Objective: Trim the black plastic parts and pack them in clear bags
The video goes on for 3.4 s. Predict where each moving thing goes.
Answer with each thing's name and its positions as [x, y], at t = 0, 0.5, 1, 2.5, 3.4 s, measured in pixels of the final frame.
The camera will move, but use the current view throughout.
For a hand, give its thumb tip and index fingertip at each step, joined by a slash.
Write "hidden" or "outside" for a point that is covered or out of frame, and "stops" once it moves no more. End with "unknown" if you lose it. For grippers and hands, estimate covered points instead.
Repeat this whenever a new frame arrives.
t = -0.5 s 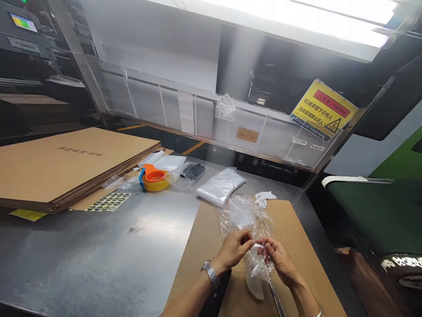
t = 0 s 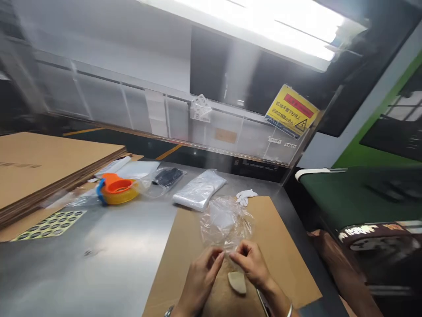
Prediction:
black plastic part: [199, 287] [199, 287] [196, 310] outside outside
small clear bag: [228, 262] [211, 271] [170, 275] [177, 287] [144, 304]
left hand: [230, 258]/[226, 256] [210, 278]/[206, 272] [152, 292]/[159, 284] [164, 312]/[175, 304] [167, 307]/[172, 310]
right hand: [230, 254]/[238, 261] [218, 276]/[222, 281] [202, 300]/[202, 311] outside outside

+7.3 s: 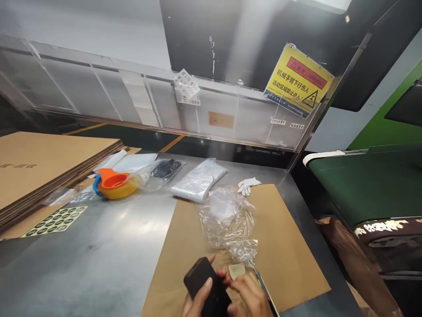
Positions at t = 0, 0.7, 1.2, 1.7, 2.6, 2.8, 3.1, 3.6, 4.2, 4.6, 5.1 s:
black plastic part: [207, 289] outside outside outside outside outside outside outside outside outside outside
beige wedge-shaped pad: [237, 271] outside outside outside outside outside outside outside [229, 284] stops
utility knife: [266, 291] [266, 291] [266, 291] [266, 291] [266, 291] [266, 291] [266, 291] [266, 291] [266, 292] outside outside
left hand: [210, 283]/[208, 261] outside outside [174, 296]/[193, 274] [191, 306]/[214, 289] [193, 300]/[218, 295] [189, 299]/[203, 299] [174, 303]/[182, 315] [180, 316]/[184, 303] [161, 309]/[188, 301] [145, 310]/[176, 283]
right hand: [233, 295]/[229, 280] outside outside unknown

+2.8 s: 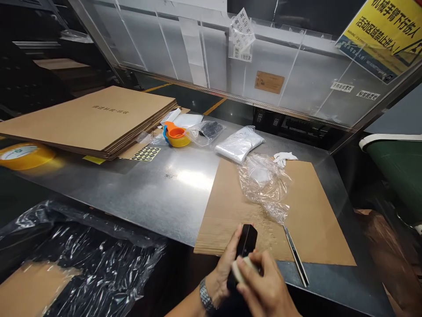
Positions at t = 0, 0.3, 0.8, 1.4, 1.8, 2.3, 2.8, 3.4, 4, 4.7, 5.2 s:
black plastic part: [243, 252] [237, 254] [228, 243] [232, 246] [232, 246] [228, 240] [223, 239] [221, 240] [212, 239] [203, 244] [204, 247]
beige wedge-shaped pad: [243, 269] [244, 269] [254, 256] [267, 227] stops
utility knife: [295, 254] [295, 254] [295, 254] [293, 244] [295, 259] [253, 285] [246, 286] [243, 285] [245, 282] [237, 282] [237, 281]
left hand: [241, 226]/[259, 230] [239, 224]/[250, 227] [226, 224]/[234, 231] [234, 231]/[234, 226] [221, 222]/[239, 224] [214, 218]/[230, 211] [206, 222]/[218, 206] [203, 233]/[213, 208] [185, 239]/[199, 212] [173, 254]/[182, 220] [176, 258]/[182, 225]
right hand: [245, 285]/[236, 260] [248, 288]/[241, 263] [258, 265]/[253, 249] [291, 239]/[293, 238] [291, 252]/[287, 249] [251, 285]/[251, 304] [245, 286]/[248, 303] [242, 285]/[246, 302] [243, 286]/[238, 292] [244, 286]/[238, 268] [250, 285]/[239, 268]

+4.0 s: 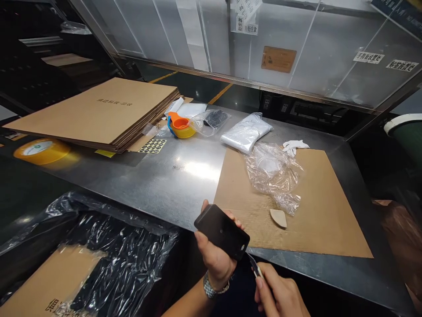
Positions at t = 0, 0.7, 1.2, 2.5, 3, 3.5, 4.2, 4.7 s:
black plastic part: [222, 232] [214, 237] [214, 241] [231, 234] [234, 233] [234, 236] [237, 236] [238, 238]
utility knife: [258, 274] [250, 274] [249, 272] [270, 254] [268, 268] [266, 271] [269, 268] [266, 274]
left hand: [195, 231]/[208, 203] [183, 247]/[191, 212] [185, 252]/[190, 218] [211, 219]/[221, 203] [218, 211]/[230, 199] [216, 216]/[227, 200] [224, 212]/[233, 200] [222, 219]/[230, 202]
right hand: [256, 277]/[250, 282] [257, 277]/[250, 259] [263, 276]/[251, 259] [256, 256]/[257, 261] [274, 275]/[269, 275] [271, 276]/[266, 268] [275, 272]/[271, 284] [272, 278]/[273, 286]

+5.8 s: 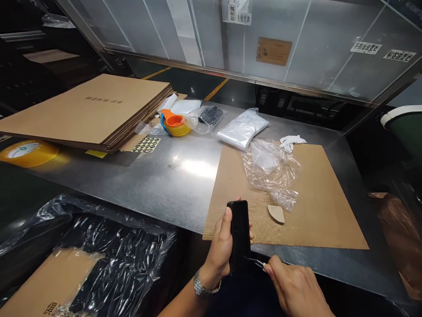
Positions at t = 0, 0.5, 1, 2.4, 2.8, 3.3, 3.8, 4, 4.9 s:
black plastic part: [239, 236] [241, 232] [237, 230] [266, 267] [259, 260] [255, 248] [250, 248] [253, 247] [256, 250]
utility knife: [264, 266] [263, 263] [277, 274] [309, 232] stops
left hand: [230, 207]/[239, 200] [230, 213]/[236, 200] [222, 205]/[236, 197] [257, 229]/[277, 259] [251, 224]/[270, 253] unknown
right hand: [269, 267]/[275, 280] [265, 262]/[270, 276] [272, 248]/[263, 269] [263, 242]/[261, 229] [273, 226]/[268, 225] [261, 245]/[263, 241] [269, 241]/[266, 246] [263, 269]/[266, 277] [268, 247]/[271, 259]

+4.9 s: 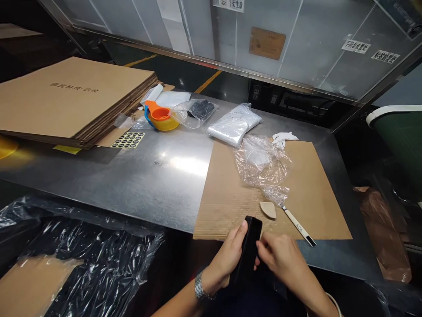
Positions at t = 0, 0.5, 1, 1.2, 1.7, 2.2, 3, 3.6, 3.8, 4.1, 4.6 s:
black plastic part: [247, 251] [245, 248] [249, 242] [249, 244] [233, 232] [228, 209] [243, 207] stops
small clear bag: hidden hidden hidden hidden hidden hidden hidden [273, 183] [276, 198] [265, 189] [258, 203]
left hand: [248, 220]/[258, 236] [242, 222]/[254, 226] [242, 231]/[248, 217] [241, 228]/[247, 217] [223, 211]/[241, 219] [229, 192]/[237, 197] [234, 194]/[233, 187] [268, 174]/[266, 162] [274, 179]/[274, 185] [260, 183]/[261, 189] [250, 200]/[248, 209]
right hand: [260, 243]/[262, 255] [255, 228]/[253, 229] [255, 222]/[256, 236] [260, 217]/[258, 234] [237, 271]/[228, 259] [273, 200]/[270, 192] [254, 162]/[254, 158] [274, 167]/[272, 174] [277, 177]/[273, 182] [270, 190]/[274, 198] [258, 202]/[265, 209]

